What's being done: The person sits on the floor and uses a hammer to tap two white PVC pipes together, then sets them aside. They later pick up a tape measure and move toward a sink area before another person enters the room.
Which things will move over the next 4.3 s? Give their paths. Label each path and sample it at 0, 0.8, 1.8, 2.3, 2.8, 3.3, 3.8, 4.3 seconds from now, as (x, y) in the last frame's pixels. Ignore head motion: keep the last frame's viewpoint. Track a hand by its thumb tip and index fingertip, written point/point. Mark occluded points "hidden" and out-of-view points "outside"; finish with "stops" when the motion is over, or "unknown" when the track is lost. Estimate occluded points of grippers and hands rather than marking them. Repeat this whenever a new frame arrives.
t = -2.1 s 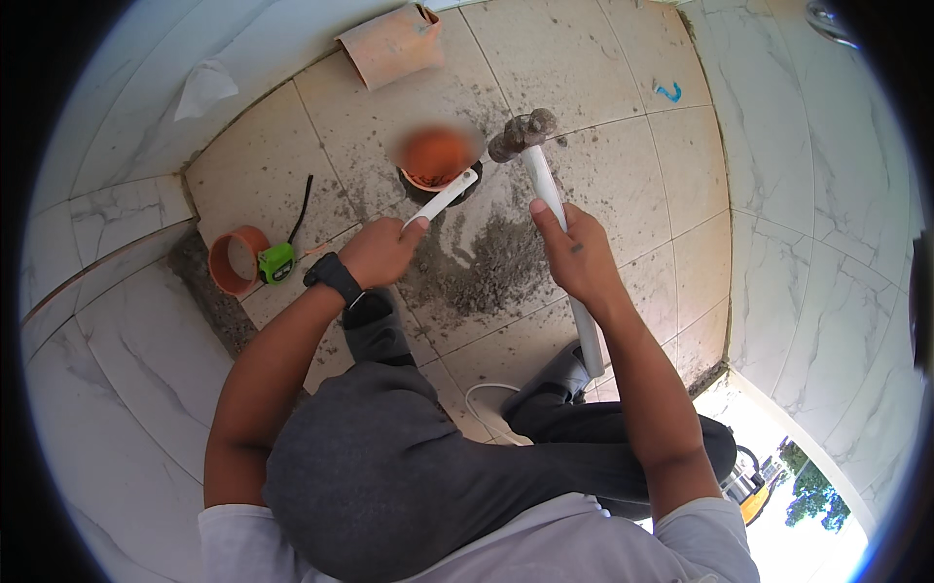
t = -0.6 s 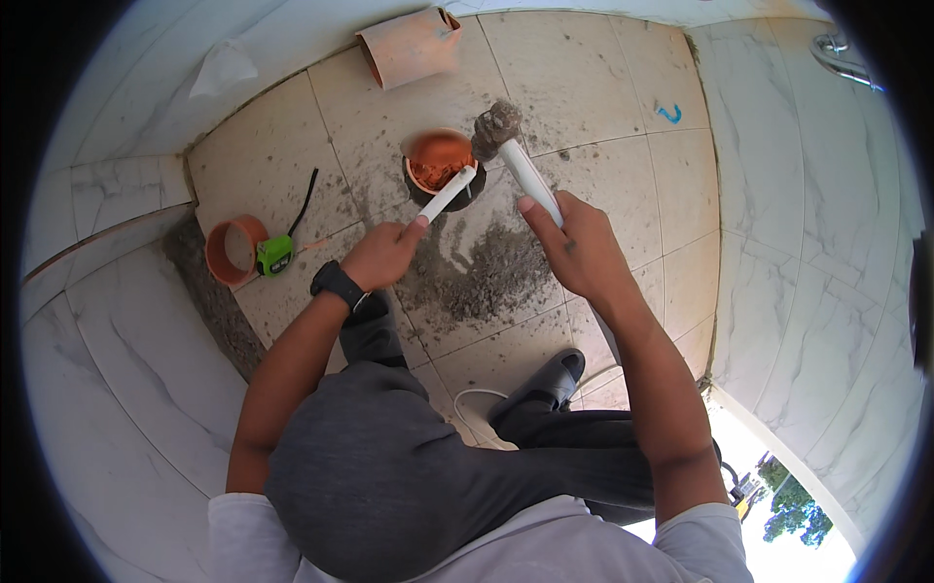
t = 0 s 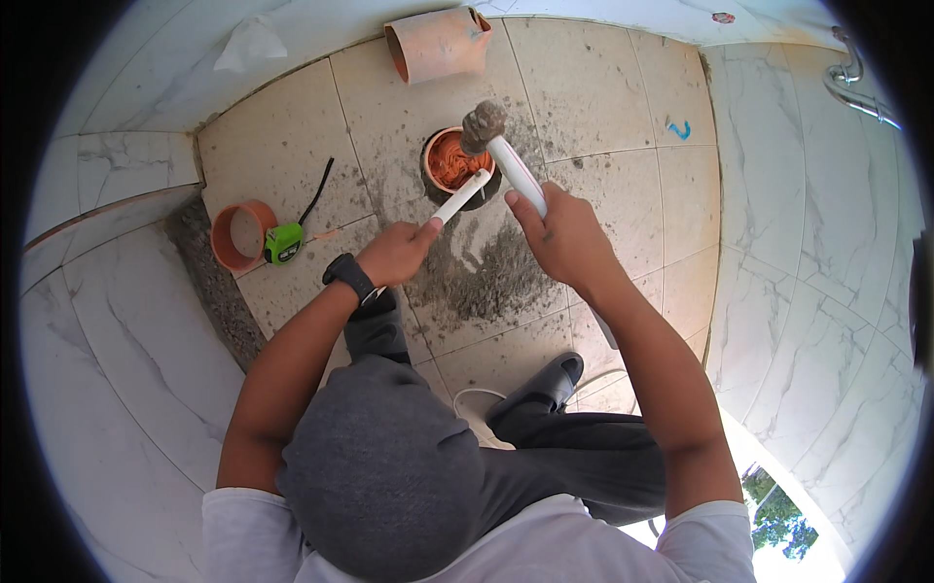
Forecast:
hammer with white pipe handle: (534, 198) (535, 241) (579, 224) (552, 227) (577, 226) (542, 231) (573, 237) (560, 233)
chisel with short white PVC pipe handle: (457, 200) (454, 214) (473, 188) (470, 196) (463, 191) (470, 192) (469, 176) (460, 186)
left hand: (442, 221)/(416, 260) (446, 225)/(413, 254) (458, 204)/(419, 233) (467, 208)/(425, 237) (450, 209)/(412, 237) (459, 206)/(419, 229) (449, 200)/(412, 223) (440, 206)/(397, 224)
right hand: (517, 200)/(543, 223) (523, 236)/(542, 253) (565, 213)/(570, 244) (539, 214)/(551, 241) (564, 214)/(566, 245) (532, 220)/(535, 244) (565, 208)/(556, 242) (558, 213)/(543, 240)

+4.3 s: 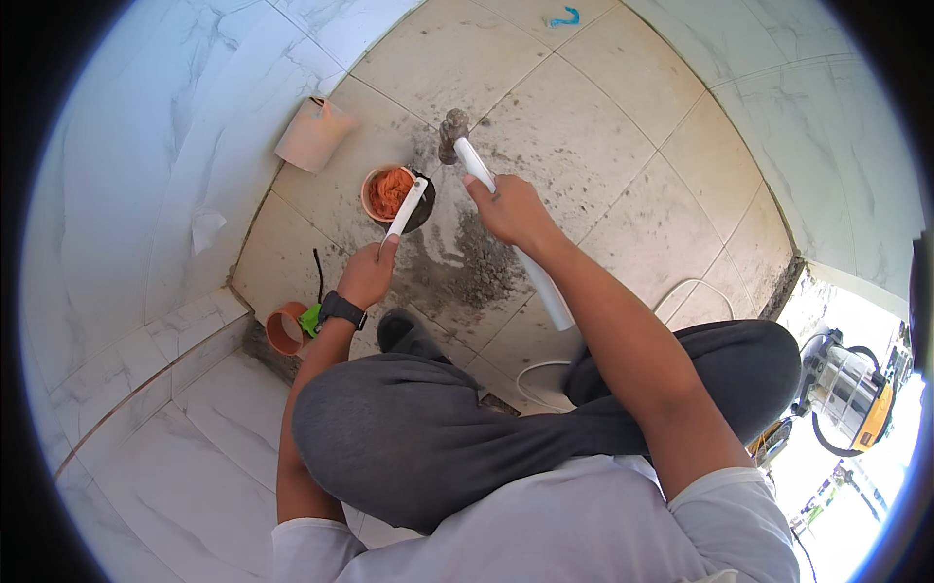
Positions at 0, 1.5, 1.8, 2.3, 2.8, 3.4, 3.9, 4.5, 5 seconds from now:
hammer with white pipe handle: (493, 192) (527, 189) (520, 188) (527, 184) (519, 192) (522, 193) (518, 198) (687, 132) (688, 178)
chisel with short white PVC pipe handle: (406, 210) (388, 229) (402, 232) (384, 254) (357, 246) (374, 258) (393, 258) (280, 252) (495, 131)
left hand: (394, 236)/(383, 265) (374, 244)/(358, 276) (392, 251)/(379, 278) (380, 279)/(374, 294) (369, 269)/(388, 287) (389, 277)/(401, 297) (409, 276)/(418, 298) (289, 285)/(302, 289) (467, 140)/(445, 161)
right hand: (469, 180)/(490, 207) (506, 173)/(524, 199) (502, 177)/(521, 199) (511, 173)/(532, 194) (504, 179)/(529, 196) (508, 182)/(535, 203) (505, 187)/(530, 203) (671, 141)/(672, 136) (661, 173)/(670, 171)

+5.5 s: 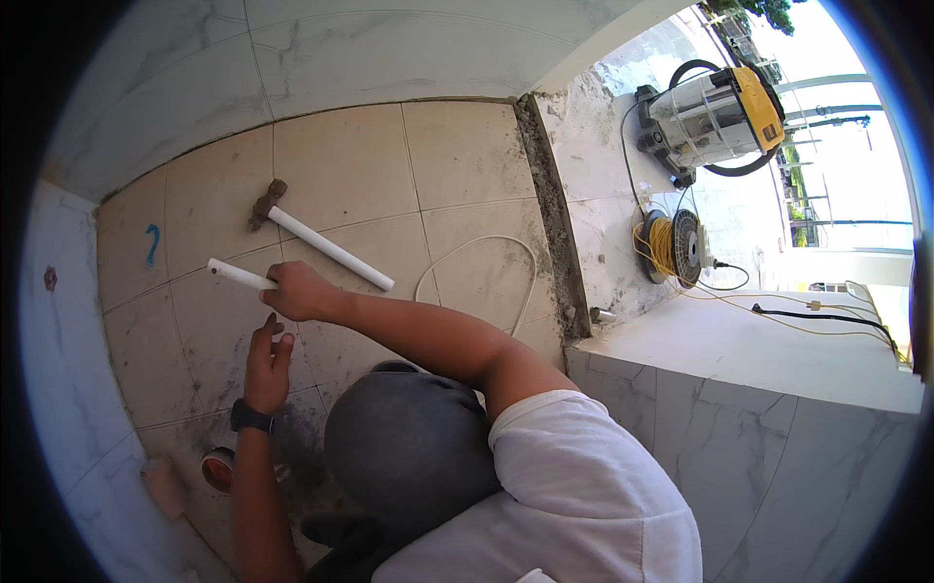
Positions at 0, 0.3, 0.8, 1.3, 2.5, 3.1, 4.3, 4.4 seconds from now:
chisel with short white PVC pipe handle: (257, 281) (338, 201) (352, 192) (304, 148) (318, 146) stops
green tape measure: (287, 564) (287, 564) (287, 564) (287, 564) (303, 569) (339, 565) outside (183, 581)
broken pale orange pipe piece: (165, 487) (165, 487) (165, 487) (165, 487) (165, 487) (172, 480) (536, 134) (536, 134)
left hand: (280, 336)/(275, 324) (215, 435)/(202, 421) outside/(225, 580) (310, 573)/(305, 575) (311, 553)/(301, 565) (332, 559)/(330, 564) outside/(178, 582) (184, 581)/(171, 574)
right hand: (264, 293)/(277, 286) (351, 218)/(350, 189) (370, 252)/(383, 219) (340, 164)/(336, 130) (168, 453)/(181, 427) (155, 462)/(172, 428) (477, 206)/(493, 193) (451, 272)/(459, 250)

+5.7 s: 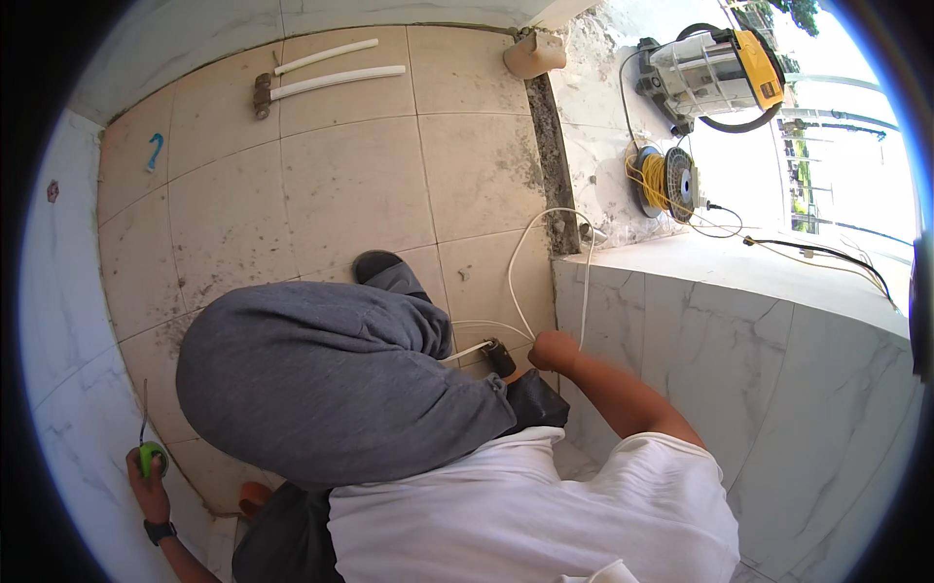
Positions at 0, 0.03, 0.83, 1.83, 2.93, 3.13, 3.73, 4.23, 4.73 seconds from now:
green tape measure: (152, 459) (151, 458) (162, 465) (151, 463) (153, 367) (154, 339) (193, 363) (202, 367) (196, 372)
orange angle grinder with white cord: (499, 359) (499, 359) (551, 351) (606, 191) (619, 233) stops
left hand: (150, 459)/(141, 450) (150, 459)/(140, 450) (160, 466)/(149, 456) (148, 463)/(139, 454) (161, 374)/(140, 356) (162, 340)/(137, 323) (167, 483)/(162, 478) (260, 483)/(243, 506) unknown
right hand: (535, 353)/(541, 339) (528, 359)/(535, 345) (539, 362)/(541, 342) (605, 204)/(601, 180) (565, 209)/(567, 194) (353, 128)/(333, 95) (214, 382)/(187, 344) (228, 376)/(210, 339) (219, 376)/(207, 342)

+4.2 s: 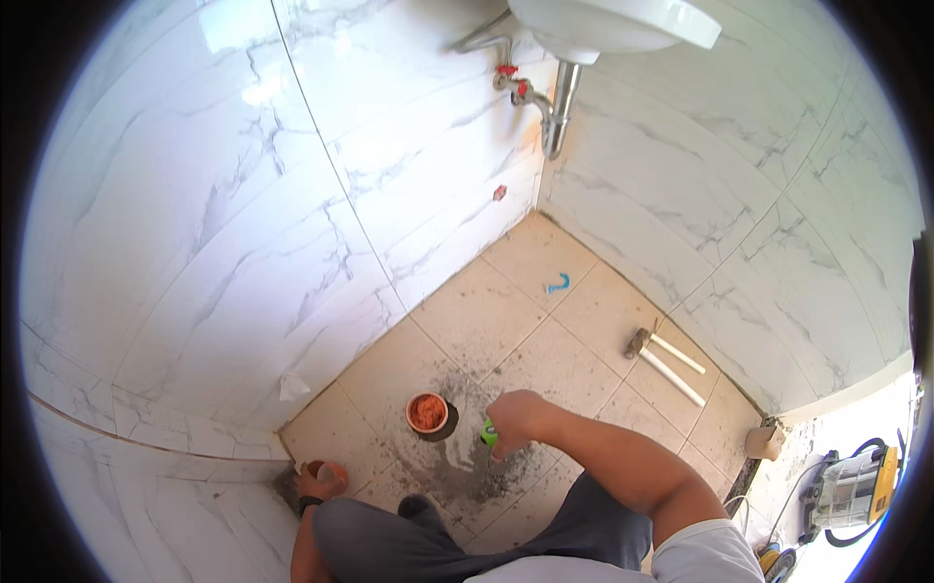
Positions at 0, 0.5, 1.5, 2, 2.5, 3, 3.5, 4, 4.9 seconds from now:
green tape measure: (490, 433) (480, 428) (504, 446) (577, 457) (730, 552) (847, 419) (774, 579) outside outside
orange pipe ring: (328, 478) outside outside outside outside outside outside hidden hidden
left hand: (343, 482)/(301, 462) (392, 0)/outside outside (335, 435)/(315, 417) outside (852, 402)/(819, 438) (811, 532)/(786, 526) outside unknown
right hand: (503, 458)/(514, 431) (492, 450)/(505, 428) (502, 465)/(517, 440) (560, 473)/(585, 453) outside/(728, 534) (845, 471)/(840, 352) outside/(759, 576) outside outside

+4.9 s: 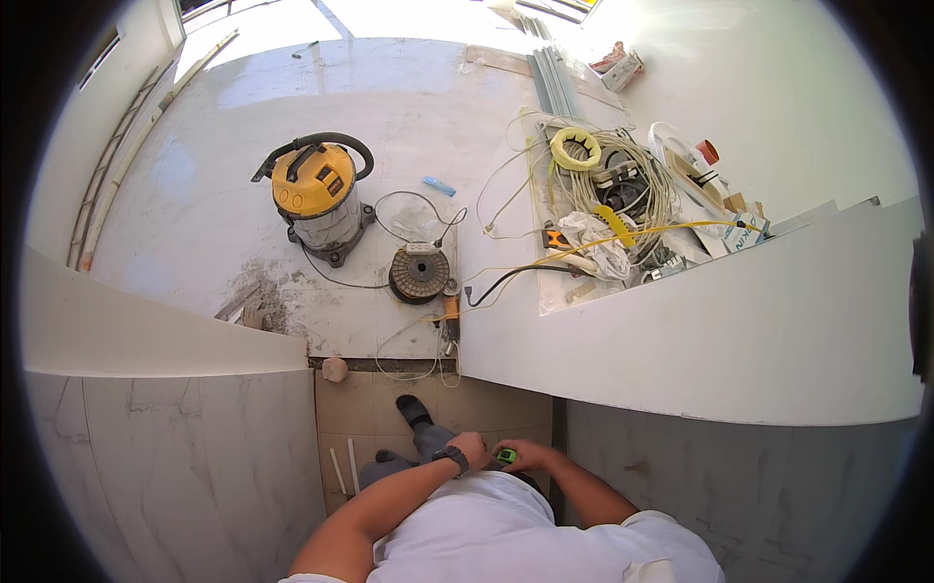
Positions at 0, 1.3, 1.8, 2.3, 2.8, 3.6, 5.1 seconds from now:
green tape measure: (506, 456) (480, 453) (472, 432) (471, 426) (470, 420) hidden hidden
left hand: (488, 456)/(481, 453) (470, 470)/(460, 456) (460, 431)/(456, 425) (457, 430)/(455, 422) (463, 427)/(459, 416) (459, 424)/(456, 416) (470, 435)/(464, 433)
right hand: (502, 476)/(494, 454) (468, 463)/(475, 443) (458, 444)/(459, 417) (443, 437)/(445, 400) (452, 427)/(455, 399) (444, 435)/(441, 413) (461, 439)/(464, 430)

